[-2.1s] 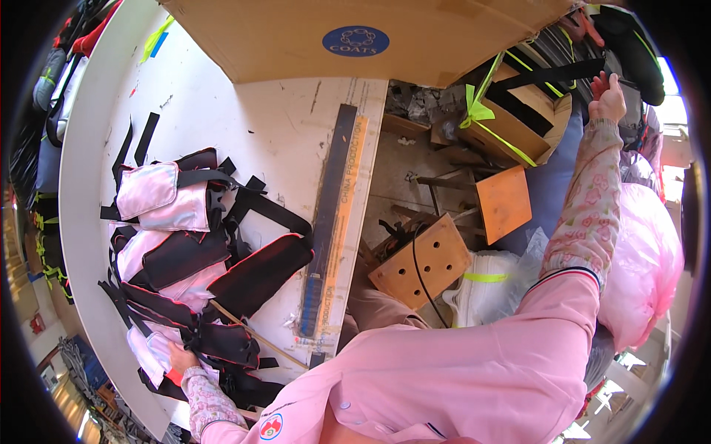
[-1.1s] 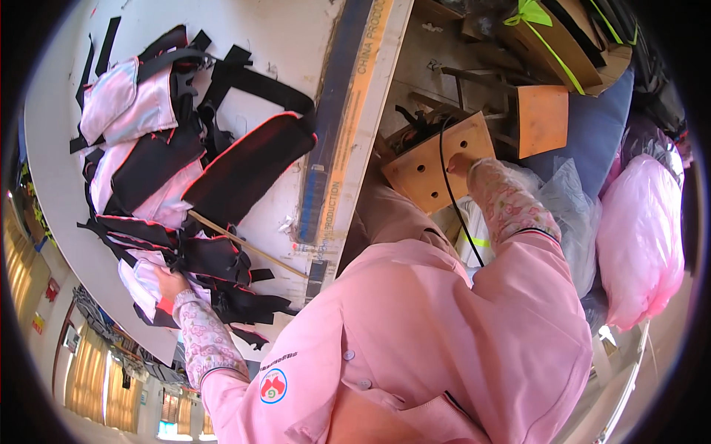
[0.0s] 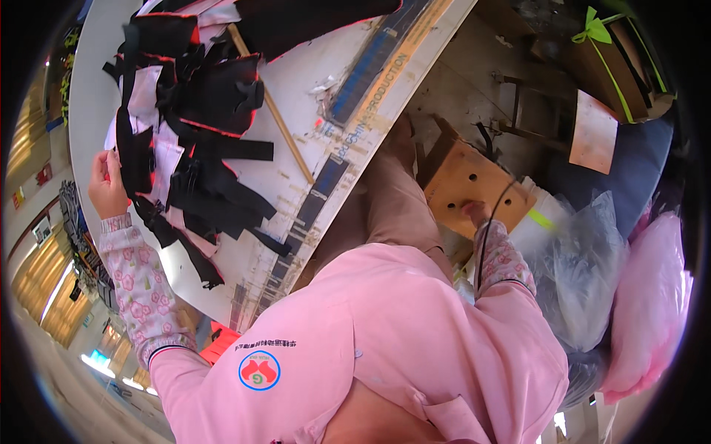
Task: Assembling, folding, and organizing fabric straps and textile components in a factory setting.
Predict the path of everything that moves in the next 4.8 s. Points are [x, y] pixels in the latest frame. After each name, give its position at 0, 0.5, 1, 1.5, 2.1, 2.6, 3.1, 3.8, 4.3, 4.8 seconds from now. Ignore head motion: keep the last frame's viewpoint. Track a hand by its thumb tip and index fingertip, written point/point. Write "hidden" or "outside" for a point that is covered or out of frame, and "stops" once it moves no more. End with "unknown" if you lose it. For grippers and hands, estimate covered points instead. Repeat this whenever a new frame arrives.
wooden stool with holes in the seat: [478, 191] [453, 222] [457, 226] hidden hidden hidden hidden hidden hidden hidden
black padded strap with orange lining: [136, 155] [132, 178] [154, 217] [170, 263] [270, 293] [279, 300] [253, 292] [267, 268] [303, 336] [357, 301]
left hand: [111, 154]/[114, 156] [123, 235]/[125, 234] [153, 242]/[155, 240] [160, 290]/[162, 282] [258, 307]/[258, 302] [296, 295]/[301, 287] [253, 297]/[259, 284] [252, 273]/[258, 263] [265, 352]/[273, 346] [367, 337]/[361, 342]
right hand: [472, 200]/[464, 205] [435, 234]/[435, 232] [446, 228]/[437, 229] [447, 176]/[449, 176] [294, 288]/[273, 289] [281, 304]/[280, 302] [279, 300]/[281, 288] [287, 274]/[268, 253] [340, 338]/[343, 325] [239, 274]/[224, 276]

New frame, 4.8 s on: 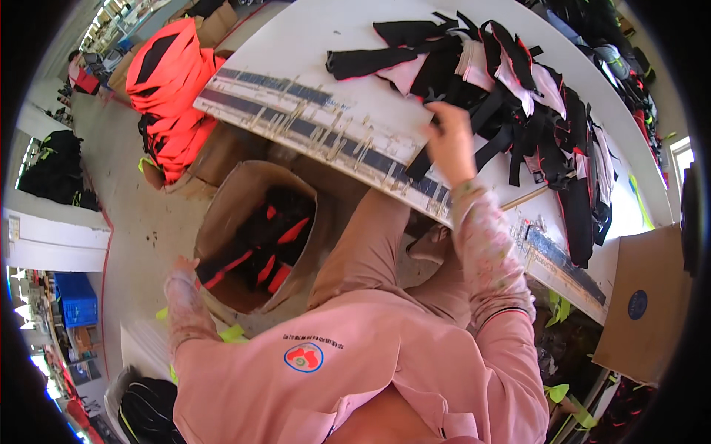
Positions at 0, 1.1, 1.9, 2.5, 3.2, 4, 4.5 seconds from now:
black padded strap with orange lining: [513, 53] [466, 134] [456, 183] [460, 185] [456, 161] [453, 171] [443, 180]
left hand: [196, 263]/[188, 253] [408, 134]/[405, 123] [437, 237]/[450, 207] [440, 212]/[448, 196] [424, 188]/[444, 182] [428, 184]/[448, 180] [434, 198]/[454, 169]
right hand: [426, 124]/[434, 108] [471, 183]/[472, 175] [457, 229]/[463, 216] [471, 213]/[469, 203] [473, 196]/[474, 191] [490, 169]/[479, 171] [459, 182]/[449, 171]

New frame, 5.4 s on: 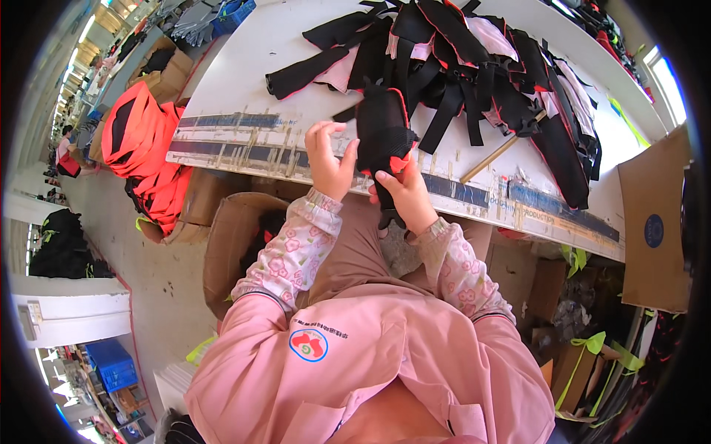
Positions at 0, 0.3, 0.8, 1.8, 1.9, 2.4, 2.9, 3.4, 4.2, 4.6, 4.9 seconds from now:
black padded strap with orange lining: [384, 135] [372, 149] [315, 166] hidden hidden hidden hidden hidden hidden hidden hidden
black padded strap with orange lining: [453, 31] [453, 31] [453, 31] [445, 24] [447, 24] [396, 107] [394, 135] [391, 135] [384, 136] [388, 128] [387, 119]
left hand: [349, 130]/[340, 130] [361, 142]/[361, 150] [283, 115]/[282, 130] [224, 259]/[223, 263] [223, 248]/[222, 251] [375, 148]/[376, 135] [396, 200]/[390, 172] [405, 196]/[399, 178] [395, 174]/[391, 168] [374, 168]/[370, 153] [362, 161]/[369, 149]
right hand: [381, 170]/[385, 153] [364, 195]/[382, 164] [335, 203]/[340, 204] [454, 56]/[463, 40] [460, 57]/[468, 43] [384, 170]/[389, 165] [406, 194]/[404, 176] [412, 191]/[411, 181] [403, 172]/[412, 164] [417, 149]/[414, 154] [410, 150]/[410, 158]

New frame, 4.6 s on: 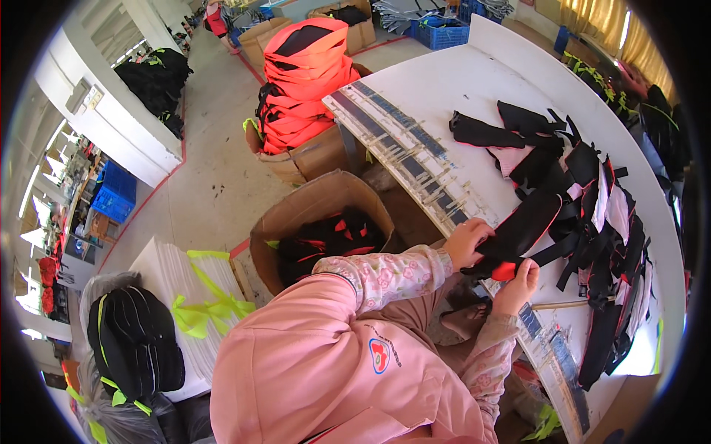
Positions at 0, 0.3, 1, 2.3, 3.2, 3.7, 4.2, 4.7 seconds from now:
black padded strap with orange lining: [520, 231] [527, 226] [528, 237] [524, 255] [493, 232] [482, 235] [458, 226] [364, 199]
left hand: [486, 250]/[492, 238] [487, 241]/[497, 235] [514, 225]/[526, 236] [491, 246]/[497, 246] [479, 210]/[495, 218] [483, 230]/[481, 224] [475, 202]/[461, 208] [340, 110]/[328, 120]
right hand: [525, 261]/[521, 263] [524, 259]/[519, 264] [551, 262]/[539, 246] [549, 279]/[542, 267] [533, 262]/[524, 255] [461, 262]/[474, 253] [454, 256]/[473, 246] [407, 298]/[407, 292]

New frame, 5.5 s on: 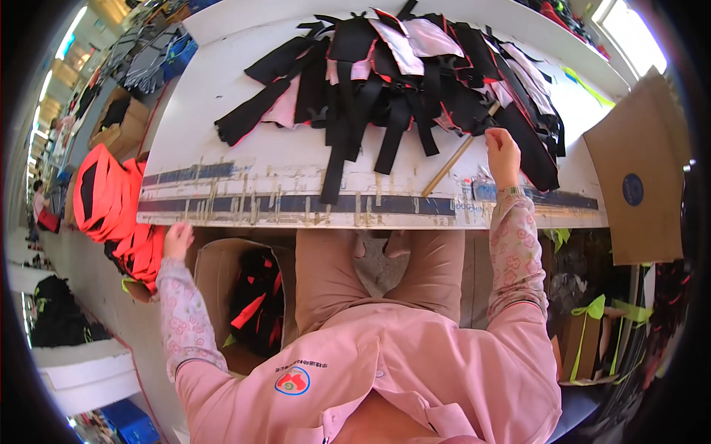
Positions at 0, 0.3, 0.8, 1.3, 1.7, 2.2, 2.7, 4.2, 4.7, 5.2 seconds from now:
wooden stick: [453, 160] [453, 160] [472, 190] stops
black padded strap with orange lining: [250, 113] [260, 101] [255, 113] [319, 185] [317, 192] [322, 191] [320, 195] [312, 179] [339, 167] [323, 185]
left hand: [190, 225]/[191, 226] [261, 123]/[253, 114] [257, 135]/[247, 127] [317, 198]/[311, 187] [357, 243]/[334, 204] [357, 240]/[338, 200] [311, 223]/[309, 203] [291, 201]/[302, 195] [282, 213]/[304, 191] [268, 212]/[287, 196]
right hand: [486, 138]/[487, 136] [479, 151]/[487, 156] [467, 176]/[471, 184] [362, 200]/[359, 179] [365, 230]/[342, 206] [363, 214]/[356, 208] [347, 191]/[344, 193] [352, 183]/[343, 187] [367, 160]/[359, 165] [353, 177]/[345, 186]

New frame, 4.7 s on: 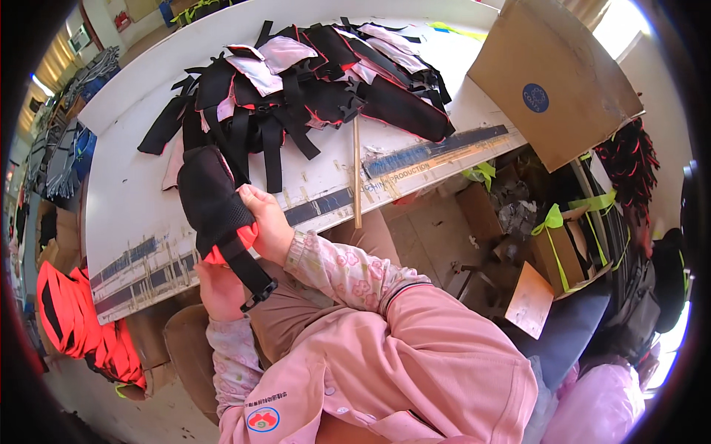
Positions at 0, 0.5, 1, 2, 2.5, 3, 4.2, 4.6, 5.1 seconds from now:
black padded strap with orange lining: [217, 205] [214, 227] [224, 234] [218, 242] [188, 276] [177, 322] hidden hidden hidden
black padded strap with orange lining: [214, 84] [214, 84] [214, 84] hidden hidden hidden [235, 131] [239, 198] [217, 245]
left hand: [195, 265]/[207, 239] [188, 270]/[197, 249] [223, 252]/[221, 240] [207, 231]/[213, 245] [145, 242]/[149, 254] [105, 304]/[109, 312] [194, 235]/[212, 231] [238, 224]/[239, 218] [251, 253]/[206, 242]
right hand: [242, 189]/[236, 196] [239, 208]/[234, 219] [216, 220]/[222, 227] [228, 264]/[225, 260] [226, 302]/[229, 306] [252, 335]/[257, 330] [253, 172]/[254, 163] [273, 242]/[266, 220] [262, 246]/[247, 239]

